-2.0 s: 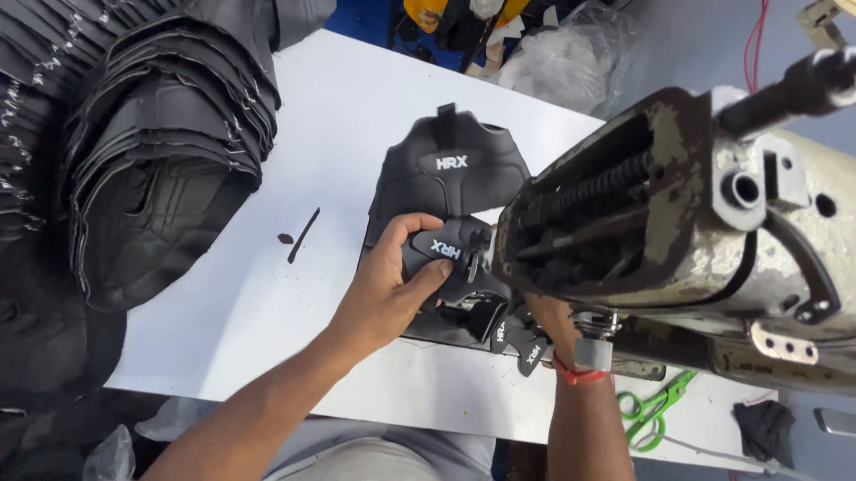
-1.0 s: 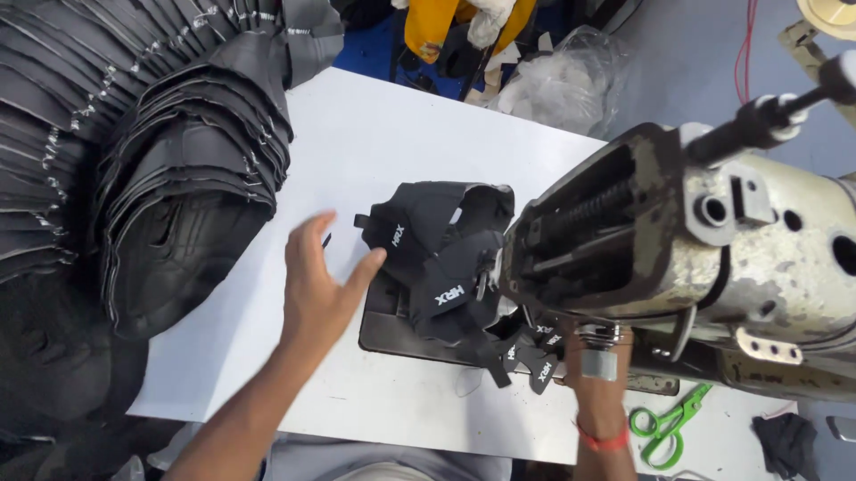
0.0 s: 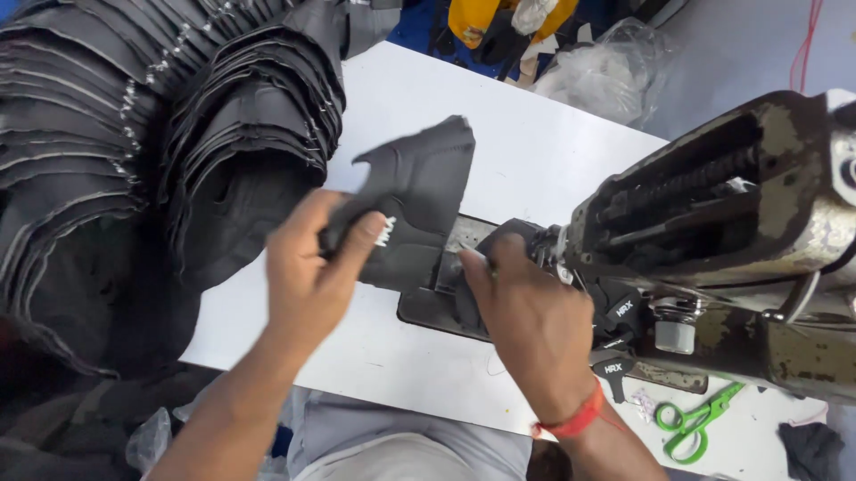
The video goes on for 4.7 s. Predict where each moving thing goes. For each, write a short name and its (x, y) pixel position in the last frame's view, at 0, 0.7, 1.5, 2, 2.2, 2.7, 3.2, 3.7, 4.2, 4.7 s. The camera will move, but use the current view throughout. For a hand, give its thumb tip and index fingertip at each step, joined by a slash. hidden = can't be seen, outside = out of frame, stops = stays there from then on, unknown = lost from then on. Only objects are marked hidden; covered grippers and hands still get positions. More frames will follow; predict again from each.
black HRX shoe upper: (408, 211) (414, 294) (391, 330) (392, 324) (398, 288) (414, 279) (409, 268) (409, 267) (406, 275) (584, 105)
green thread snips: (535, 341) (488, 326) (493, 316) (492, 314) (493, 317) (487, 317) (481, 308) (452, 361) (467, 379) (453, 413)
left hand: (385, 220)/(367, 213) (479, 251)/(455, 222) (424, 238)/(423, 252) (420, 229)/(418, 247) (420, 203)/(415, 204) (424, 213)/(411, 231) (420, 187)/(379, 221) (418, 182)/(379, 223) (408, 190)/(365, 228) (416, 86)/(406, 16)
right hand: (467, 260)/(503, 271) (496, 299)/(463, 334) (471, 297)/(433, 278) (461, 299)/(434, 286) (474, 298)/(446, 309) (448, 301)/(451, 328) (445, 300)/(452, 335) (431, 349)/(417, 338) (447, 367)/(434, 365) (438, 399)/(426, 386)

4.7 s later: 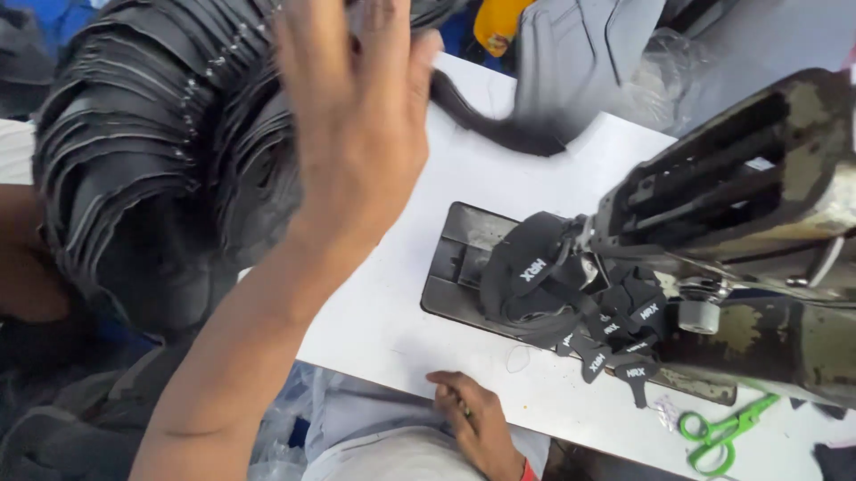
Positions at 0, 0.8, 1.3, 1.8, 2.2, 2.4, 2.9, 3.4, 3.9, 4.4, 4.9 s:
green thread snips: (463, 405) (646, 321) (609, 302) (610, 301) (610, 300) (627, 306) (625, 305) (610, 301) (600, 301) (600, 291) (605, 292)
left hand: (421, 63)/outside (532, 298)/(531, 250) (529, 270)/(531, 253) (525, 289)/(527, 249) (534, 286)/(525, 249) (537, 281)/(523, 247) (530, 282)/(520, 246) (531, 287)/(511, 234) (526, 278)/(522, 272) (526, 266)/(529, 253) (528, 260)/(519, 250)
right hand: (448, 391)/(436, 378) (606, 303)/(595, 292) (557, 302)/(577, 305) (565, 289)/(568, 307) (564, 288)/(564, 306) (588, 289)/(577, 304) (582, 290)/(584, 289) (558, 292)/(563, 292) (553, 288)/(568, 269) (554, 276)/(553, 291) (565, 282)/(556, 272)

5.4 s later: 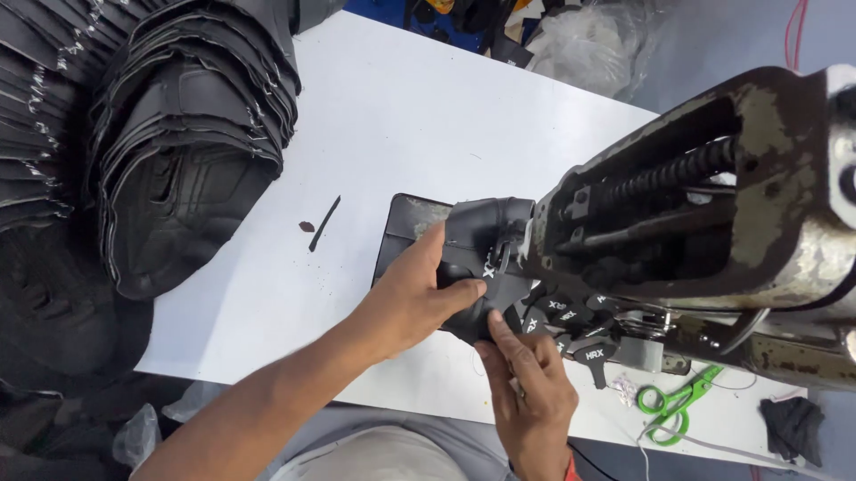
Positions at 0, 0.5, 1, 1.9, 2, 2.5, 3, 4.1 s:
black HRX shoe upper: (481, 267) (491, 262) (488, 235) (481, 239) (477, 252) (483, 272) (488, 275) (497, 254)
green thread snips: (519, 390) (518, 383) (552, 341) (554, 349) (549, 350) (526, 355) (522, 355) hidden
left hand: (484, 286)/(483, 236) (492, 279)/(487, 228) (493, 251)/(481, 207) (466, 225)/(433, 258) (451, 261)/(434, 298) (481, 229)/(480, 197) (479, 278)/(493, 242) (493, 246)/(510, 202)
right hand: (480, 349)/(496, 314) (484, 341)/(498, 307) (514, 300)/(524, 269) (514, 307)/(529, 276) (536, 311)/(551, 284) (515, 335)/(523, 288) (533, 336)/(526, 287) (555, 296)/(541, 265)

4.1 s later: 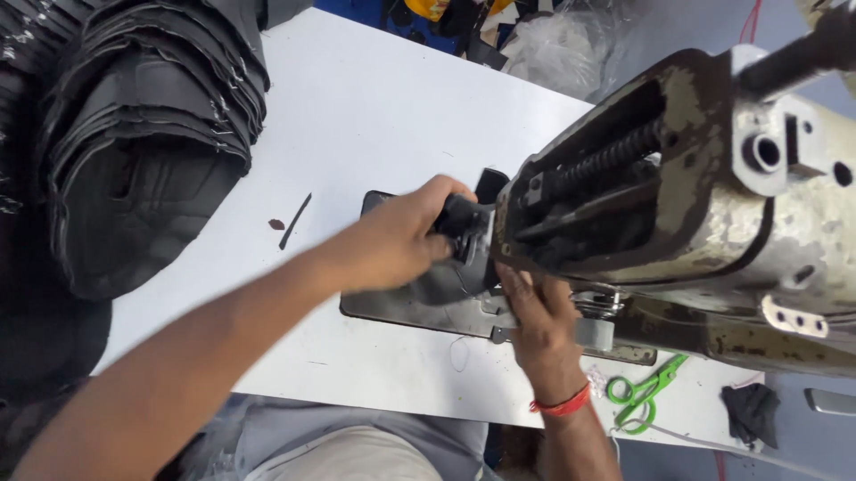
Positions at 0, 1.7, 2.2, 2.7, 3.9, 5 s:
black HRX shoe upper: (457, 251) (501, 185) (447, 182) (432, 174) (426, 187) (426, 187)
left hand: (453, 243)/(469, 199) (532, 196)/(518, 167) (476, 222)/(474, 203) (460, 215)/(445, 194) (354, 352)/(344, 348) (357, 350)/(348, 345)

